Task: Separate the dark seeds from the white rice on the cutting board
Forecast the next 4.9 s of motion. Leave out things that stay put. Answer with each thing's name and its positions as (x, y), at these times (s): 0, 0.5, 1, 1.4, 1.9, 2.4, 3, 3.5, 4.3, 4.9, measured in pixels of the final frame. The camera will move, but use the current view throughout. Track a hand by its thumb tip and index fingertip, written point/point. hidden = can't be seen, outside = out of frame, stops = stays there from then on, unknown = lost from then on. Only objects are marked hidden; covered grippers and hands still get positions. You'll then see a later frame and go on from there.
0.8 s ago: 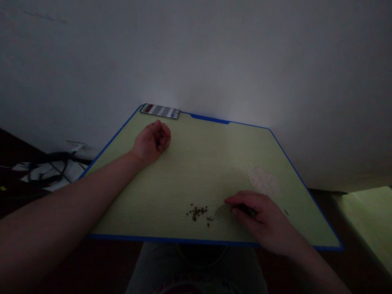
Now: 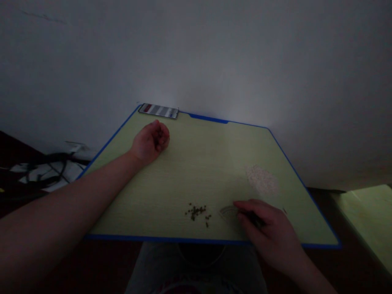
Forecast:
clear plastic scraper: (233, 217) (224, 222) (216, 225) (215, 222) (215, 222) (213, 217) (222, 210) (234, 201) (251, 187) (248, 180)
right hand: (240, 213)/(231, 208) (232, 218)/(221, 213) (227, 223)/(214, 218) (226, 220)/(213, 214) (226, 219)/(213, 214) (225, 214)/(214, 208) (231, 210)/(221, 202) (241, 200)/(234, 194) (253, 184)/(250, 178) (250, 180)/(245, 174)

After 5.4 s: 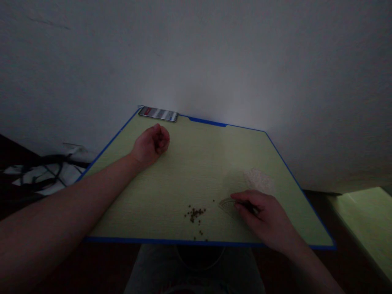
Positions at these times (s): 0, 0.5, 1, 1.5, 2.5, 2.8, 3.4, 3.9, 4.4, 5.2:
clear plastic scraper: (230, 207) (234, 189) (218, 205) (223, 196) (207, 217) (206, 227) (211, 235) (207, 227) (206, 218) (202, 219)
right hand: (239, 201)/(229, 198) (240, 188)/(233, 182) (226, 200)/(216, 197) (230, 193)/(222, 187) (216, 212)/(205, 210) (213, 219)/(197, 220) (219, 231)/(206, 235) (217, 220)/(204, 220) (216, 214)/(204, 210) (212, 212)/(200, 213)

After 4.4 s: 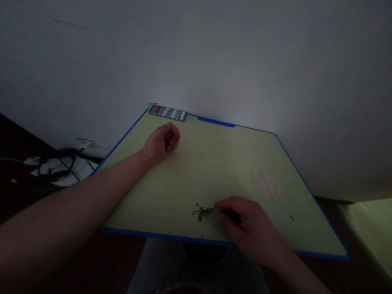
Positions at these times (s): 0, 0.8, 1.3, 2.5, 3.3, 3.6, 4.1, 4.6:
clear plastic scraper: (214, 217) (210, 218) (210, 220) (213, 233) (225, 208) (216, 212) (212, 210) (211, 220)
right hand: (224, 214)/(212, 209) (220, 212)/(208, 212) (219, 215)/(207, 212) (222, 225)/(207, 230) (234, 205)/(224, 200) (225, 209)/(214, 203) (221, 207)/(210, 201) (220, 218)/(209, 214)

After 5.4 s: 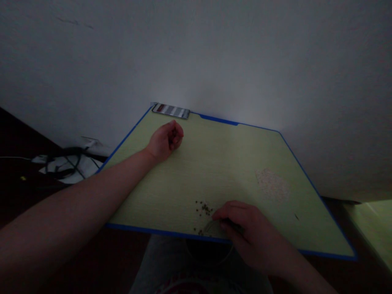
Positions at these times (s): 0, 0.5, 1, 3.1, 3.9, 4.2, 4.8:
clear plastic scraper: (214, 228) (211, 224) (213, 228) hidden (226, 217) (219, 219) (217, 230)

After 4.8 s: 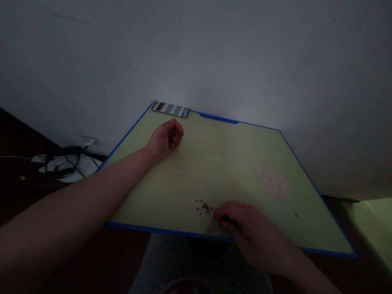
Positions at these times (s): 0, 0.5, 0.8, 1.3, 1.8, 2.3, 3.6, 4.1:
clear plastic scraper: (217, 228) (233, 207) (228, 212) (230, 207) (224, 209) (222, 209) (234, 204) (238, 194)
right hand: (225, 222)/(213, 224) (242, 203)/(232, 201) (236, 208)/(225, 207) (238, 202)/(228, 200) (231, 205)/(221, 205) (229, 205)/(218, 203) (243, 199)/(233, 195) (244, 191)/(237, 185)

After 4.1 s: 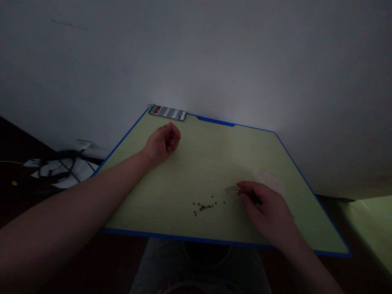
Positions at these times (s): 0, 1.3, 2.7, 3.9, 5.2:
clear plastic scraper: (235, 196) (226, 206) (236, 209) (250, 195) (205, 192)
right hand: (241, 193)/(234, 187) (235, 200)/(224, 197) (245, 203)/(235, 204) (257, 192)/(249, 188) (212, 187)/(201, 183)

